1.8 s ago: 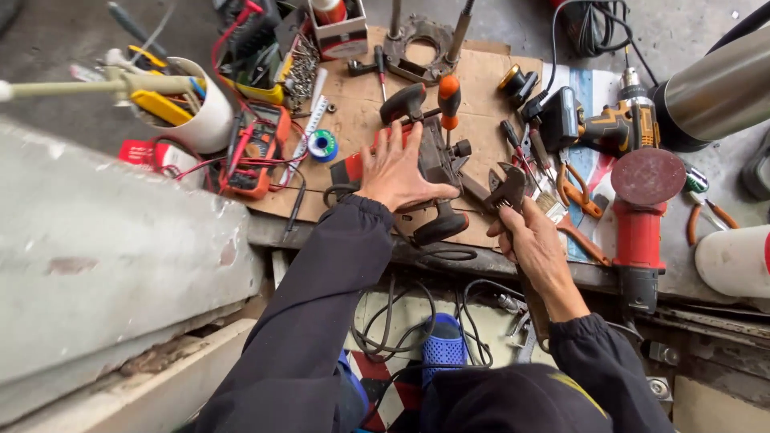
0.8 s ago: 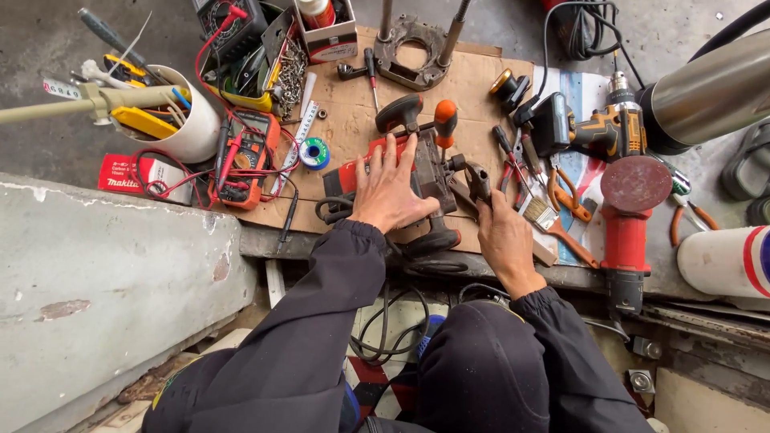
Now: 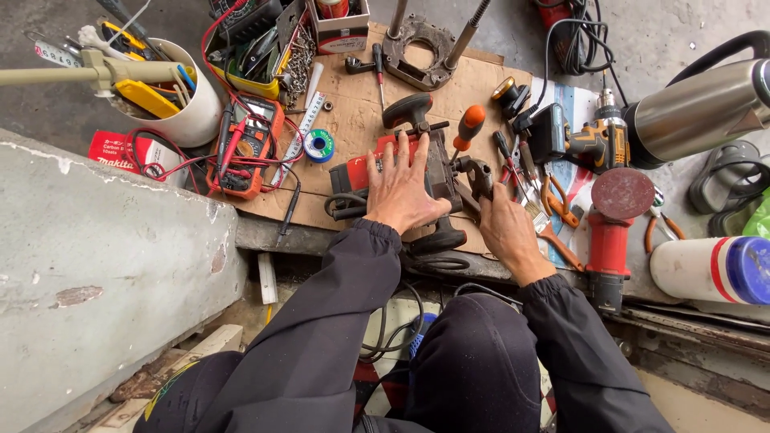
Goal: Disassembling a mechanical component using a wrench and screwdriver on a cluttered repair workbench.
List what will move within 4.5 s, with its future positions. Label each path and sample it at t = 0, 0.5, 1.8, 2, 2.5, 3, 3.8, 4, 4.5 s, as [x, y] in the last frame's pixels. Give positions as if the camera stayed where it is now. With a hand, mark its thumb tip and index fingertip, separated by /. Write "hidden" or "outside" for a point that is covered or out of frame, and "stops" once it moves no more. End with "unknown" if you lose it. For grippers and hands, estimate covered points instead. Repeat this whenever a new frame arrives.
large adjustable wrench: [493, 216] [487, 203] [515, 169] [498, 110] hidden hidden [496, 254] [505, 233] [475, 104]
orange and black screwdriver: [467, 130] [472, 136] [458, 140] [460, 131] [463, 135] [461, 176] [459, 187] [458, 176] [460, 187]
left hand: [441, 206]/[424, 134] [438, 210]/[425, 137] [429, 208]/[432, 154] [430, 203]/[432, 151] [434, 201]/[437, 147] [433, 216]/[438, 158] [427, 218]/[429, 160] [428, 216]/[426, 157] [430, 210]/[426, 160]
right hand: [480, 202]/[486, 200] [468, 189]/[483, 191] [517, 129]/[536, 145] [534, 10]/[535, 34] unknown

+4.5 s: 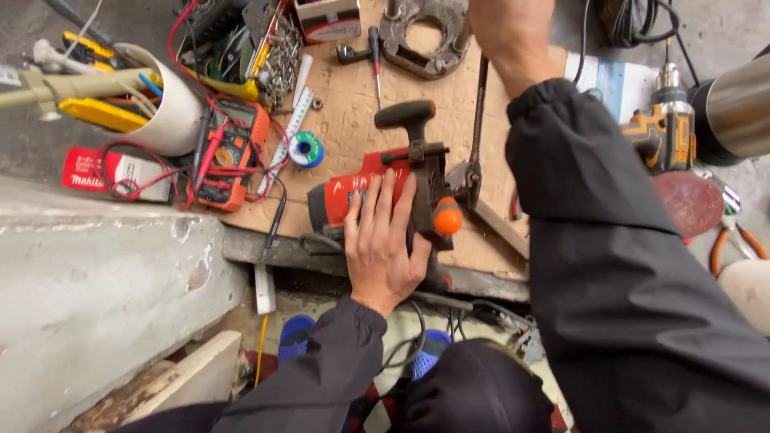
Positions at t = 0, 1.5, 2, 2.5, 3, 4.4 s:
large adjustable wrench: [481, 102] [491, 107] [569, 135] [535, 307] [494, 317] [486, 306]
orange and black screwdriver: [446, 216] [441, 228] [445, 220] [439, 208] [431, 192] [448, 180]
right hand: outside [509, 22]/[510, 32] [642, 51]/[634, 63] [613, 363]/[585, 331] [486, 358]/[479, 342] [493, 355]/[494, 312]

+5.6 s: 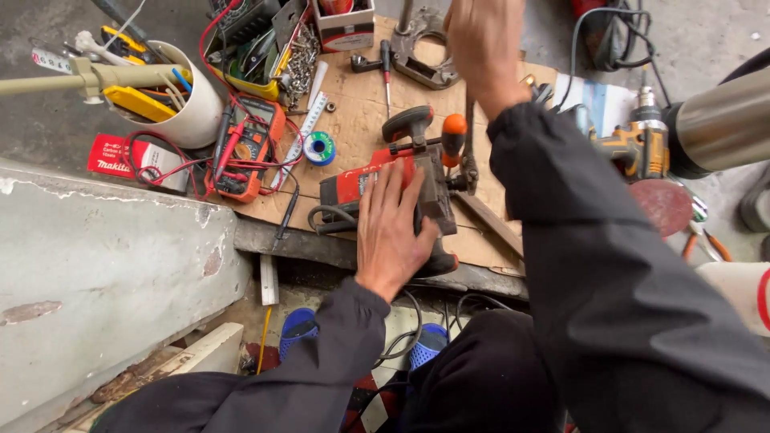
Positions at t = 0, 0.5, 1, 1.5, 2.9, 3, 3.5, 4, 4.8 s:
red and black electric router: [389, 192] [394, 195] [384, 196] [383, 192] [380, 223] [380, 221] [387, 220] [383, 222] [398, 219]
large adjustable wrench: [469, 106] [472, 106] [467, 104] [466, 99] [478, 189] [477, 190] [479, 192] [476, 175] [479, 217]
orange and black screwdriver: [452, 141] [449, 140] [450, 162] [455, 160] [447, 290] [448, 289] [461, 264] [454, 261] [447, 270]
left hand: [424, 221]/[420, 169] [456, 264]/[455, 261] [439, 274]/[440, 265] [444, 270]/[437, 261] [429, 243]/[421, 201] [430, 243]/[422, 201] [417, 255]/[428, 198] [422, 256]/[422, 199] [456, 155]/[430, 150]
right hand: outside/[466, 0] [458, 54]/[465, 89] [457, 70]/[455, 103] [456, 81]/[450, 104] [507, 86]/[524, 124] [508, 87]/[524, 113] [466, 131]/[476, 148] [479, 110]/[469, 112] [482, 145]/[498, 187]

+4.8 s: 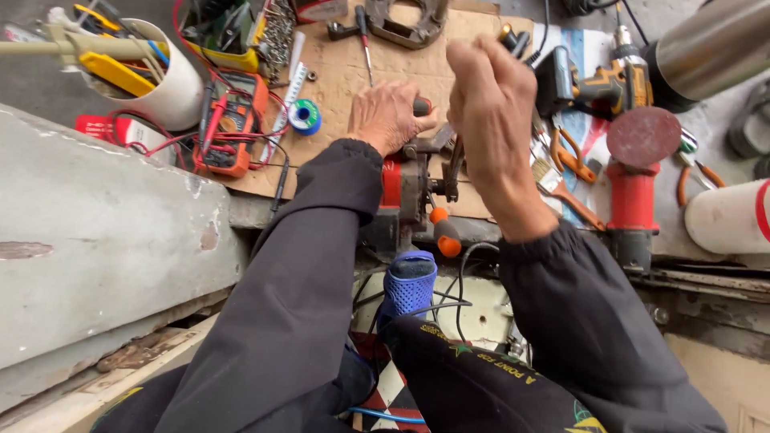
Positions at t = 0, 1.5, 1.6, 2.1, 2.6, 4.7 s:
red and black electric router: [387, 184] [383, 195] [383, 194] [380, 194] [379, 199] [370, 204]
large adjustable wrench: [462, 135] [464, 262] [466, 263] [464, 265] [460, 264] hidden
orange and black screwdriver: [443, 230] [440, 224] [442, 225] [442, 224] [441, 232] [436, 259]
left hand: [438, 110]/[411, 109] [407, 114]/[382, 116] [408, 114]/[383, 117] [406, 115]/[382, 109] [404, 118]/[381, 117] [380, 103]/[370, 121]
right hand: [456, 52]/[478, 97] [479, 319]/[479, 297] [481, 318]/[480, 299] [478, 323]/[475, 289] [474, 303]/[473, 301] unknown

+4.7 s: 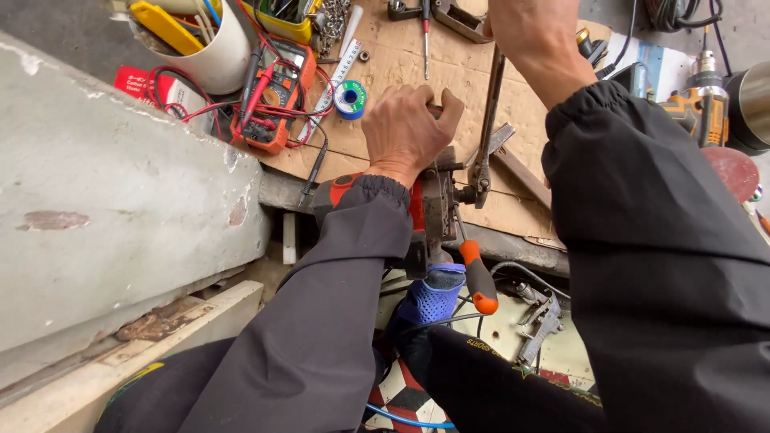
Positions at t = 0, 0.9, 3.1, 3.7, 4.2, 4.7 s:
red and black electric router: [415, 202] [434, 191] [427, 190] [432, 191] [429, 196] [404, 199]
large adjustable wrench: hidden [493, 276] [493, 91] [497, 272] [488, 260] [496, 252]
orange and black screwdriver: [476, 273] [499, 244] [493, 242] [491, 242] [490, 250] [490, 250]
left hand: [449, 95]/[431, 113] [462, 77]/[440, 109] [454, 69]/[435, 108] [452, 71]/[438, 106] [458, 93]/[435, 88] [453, 172]/[424, 132]

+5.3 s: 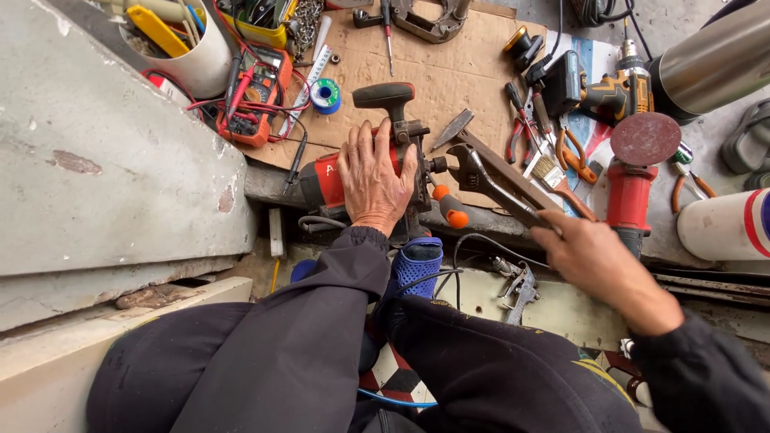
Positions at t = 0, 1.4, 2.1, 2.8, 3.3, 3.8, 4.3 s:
large adjustable wrench: [520, 204] [506, 186] [509, 197] [506, 215] [502, 205] [505, 191] [578, 176]
right hand: [534, 233]/[538, 220] [525, 197]/[530, 223] [517, 211]/[523, 228] [512, 222]/[515, 245] [501, 222]/[510, 242] [460, 176]/[479, 203] [495, 160]/[520, 172]

